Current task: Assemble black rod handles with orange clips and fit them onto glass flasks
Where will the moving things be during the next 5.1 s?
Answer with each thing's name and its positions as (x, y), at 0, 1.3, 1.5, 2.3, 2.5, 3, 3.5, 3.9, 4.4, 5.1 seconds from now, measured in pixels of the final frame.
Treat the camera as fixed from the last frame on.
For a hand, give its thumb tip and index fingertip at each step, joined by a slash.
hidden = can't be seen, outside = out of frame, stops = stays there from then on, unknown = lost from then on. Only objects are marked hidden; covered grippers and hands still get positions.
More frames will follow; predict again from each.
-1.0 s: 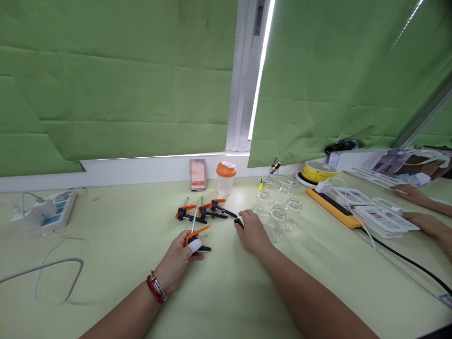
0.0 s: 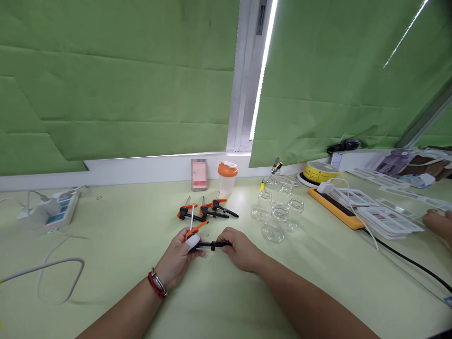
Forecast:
black sprayer head with orange trigger: (192, 239) (193, 243) (193, 243) (193, 235) (198, 233) (200, 231) (200, 234) stops
black pump tube: (221, 244) (217, 251) (217, 251) (207, 256) (211, 262) (213, 269) (211, 269) (211, 270) (210, 269) (209, 266)
left hand: (201, 234)/(199, 232) (208, 253)/(201, 232) (208, 254)/(200, 232) (207, 252)/(194, 227) (210, 258)/(199, 219) (217, 280)/(205, 221) (216, 280)/(209, 226) (214, 278)/(210, 231) (213, 278)/(208, 231) (212, 273)/(207, 229)
right hand: (226, 248)/(218, 246) (222, 254)/(215, 256) (221, 255)/(214, 255) (206, 258)/(200, 250) (208, 256)/(203, 251) (209, 255)/(202, 253) (208, 259)/(203, 258) (207, 260)/(202, 259) (206, 261)/(200, 256) (203, 264)/(199, 255)

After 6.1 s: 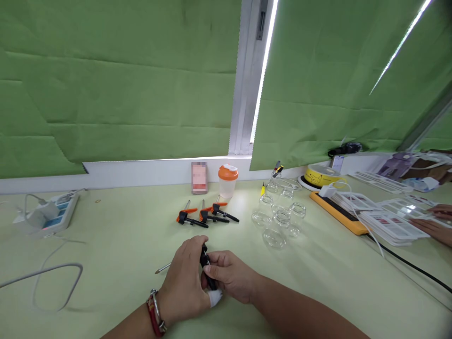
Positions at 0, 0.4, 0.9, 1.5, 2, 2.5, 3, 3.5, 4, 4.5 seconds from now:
black sprayer head with orange trigger: (203, 250) (196, 272) (197, 279) (198, 283) stops
left hand: (211, 283)/(209, 240) (204, 265)/(205, 250) (203, 259)/(210, 254) (205, 261)/(213, 260) (209, 269)/(209, 266) (210, 272)/(211, 266) (209, 272)/(211, 266) (209, 267)/(213, 265) (208, 266)/(214, 266) (207, 264)/(212, 265)
right hand: (205, 270)/(200, 275) (215, 247)/(211, 241) (213, 246)/(210, 250) (211, 263)/(208, 259) (206, 278)/(204, 272) (205, 281)/(206, 273) (205, 286)/(209, 272) (205, 286)/(207, 271) (209, 283)/(206, 272) (208, 282)/(209, 272)

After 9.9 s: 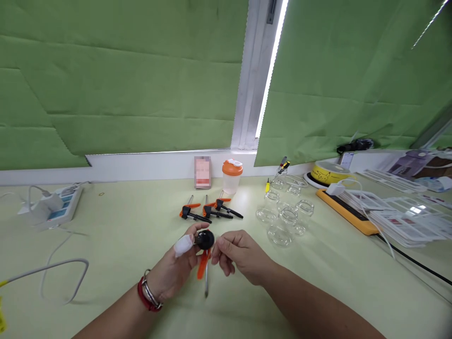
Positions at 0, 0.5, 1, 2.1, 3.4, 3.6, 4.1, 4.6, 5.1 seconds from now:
black sprayer head with orange trigger: (204, 244) (197, 228) (153, 217) (170, 210) (149, 253) (146, 258) (149, 257) stops
black pump tube: hidden (209, 247) (175, 220) hidden hidden hidden hidden hidden hidden
black rod sprayer with orange trigger: (189, 212) (189, 212) (189, 212) (188, 212) (175, 262) (176, 270) (180, 266) stops
black rod sprayer with orange trigger: (210, 211) (210, 211) (210, 211) (208, 211) (206, 254) (220, 259) stops
black rod sprayer with orange trigger: (222, 205) (222, 205) (222, 205) (220, 204) (222, 238) (224, 241) (224, 236) (225, 233) (222, 227)
clear glass flask: (282, 229) (282, 229) (282, 229) (282, 229) (282, 229) (282, 229) (282, 229) (260, 224) (263, 215)
left hand: (196, 235)/(208, 228) (208, 252)/(196, 226) (165, 213)/(156, 208) (193, 221)/(194, 204) (180, 261)/(179, 237) (189, 255)/(189, 232) (217, 246)/(227, 233) (224, 242)/(226, 233) (223, 234)/(224, 226)
right hand: (215, 239)/(213, 261) (212, 261)/(208, 264) (215, 247)/(208, 238) (216, 223)/(212, 204) (219, 269)/(209, 243) (235, 246)/(232, 222) (267, 222)/(282, 199) (256, 241)/(263, 216) (262, 229)/(269, 208)

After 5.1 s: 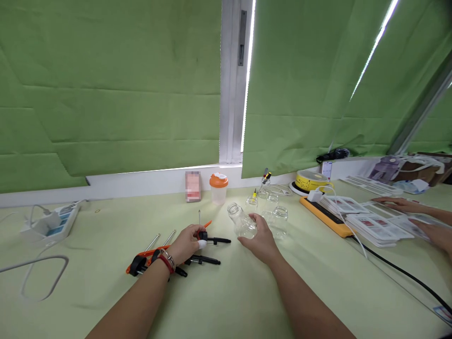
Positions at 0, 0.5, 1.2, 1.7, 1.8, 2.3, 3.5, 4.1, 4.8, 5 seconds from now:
black rod sprayer with orange trigger: (204, 235) (178, 230) (184, 243) (189, 247) (190, 248) (190, 249) (188, 248) stops
clear glass flask: (243, 223) (238, 224) (226, 242) (219, 246) stops
left hand: (206, 242)/(208, 235) (180, 230)/(181, 225) (185, 245)/(187, 236) (194, 253)/(194, 241) (195, 254)/(194, 242) (196, 255)/(195, 243) (193, 253)/(194, 242) stops
right hand: (242, 236)/(249, 217) (239, 232)/(248, 219) (237, 235)/(233, 226) (231, 242)/(227, 230) (231, 242)/(227, 229) (229, 245)/(226, 230) (233, 237)/(226, 230) (232, 240)/(225, 233) (232, 248)/(225, 231) (232, 240)/(226, 231)

